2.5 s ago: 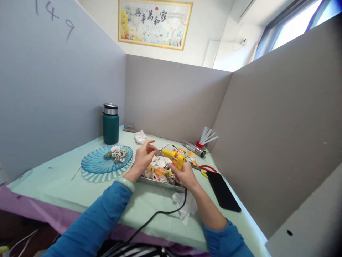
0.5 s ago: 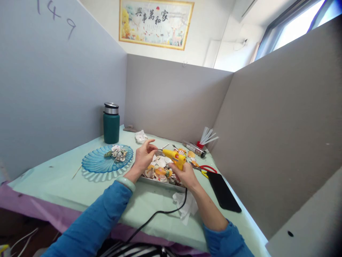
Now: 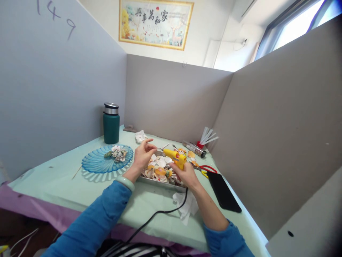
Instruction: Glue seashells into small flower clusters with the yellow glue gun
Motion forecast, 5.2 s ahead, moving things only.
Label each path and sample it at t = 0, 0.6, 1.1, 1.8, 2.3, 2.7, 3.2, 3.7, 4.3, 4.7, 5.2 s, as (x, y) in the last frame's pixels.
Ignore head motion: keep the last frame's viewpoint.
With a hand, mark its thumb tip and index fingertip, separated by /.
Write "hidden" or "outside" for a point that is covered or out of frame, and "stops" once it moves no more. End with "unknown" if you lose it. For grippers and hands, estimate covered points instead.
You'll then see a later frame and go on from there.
yellow hot glue gun: (175, 156) (173, 166) (166, 166) stops
small seashell petal: (158, 148) (158, 149) (157, 149) (159, 150) (161, 151) (161, 150) (161, 151) (162, 152) stops
small seashell flower cluster: hidden hidden hidden hidden (174, 155) (171, 152) (172, 153) (169, 154) (167, 156) stops
left hand: (156, 149)/(153, 140) (157, 149)/(153, 140) (157, 149)/(153, 140) (159, 150)/(155, 141) (161, 152)/(158, 142) (161, 151)/(157, 141) (160, 151)/(158, 142) (161, 153)/(159, 143) (161, 156)/(162, 145) stops
right hand: (171, 163)/(172, 169) (174, 167)/(176, 164) (177, 161)/(174, 163) (179, 164)/(180, 161) (174, 157)/(175, 152) (173, 155)/(171, 149) (175, 155)/(174, 150) (169, 158)/(168, 152) (168, 160)/(167, 154) (168, 161)/(166, 155) (168, 161)/(168, 157)

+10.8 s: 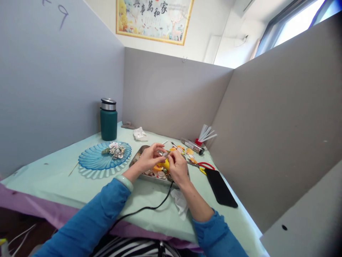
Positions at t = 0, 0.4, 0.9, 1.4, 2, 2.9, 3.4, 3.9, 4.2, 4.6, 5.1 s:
left hand: (165, 159)/(163, 148) (166, 159)/(164, 149) (165, 153)/(161, 145) stops
right hand: (171, 156)/(170, 161) (171, 157)/(170, 161) (173, 153)/(170, 153) (167, 155)/(166, 149) (167, 156)/(166, 149) (166, 157)/(165, 152) stops

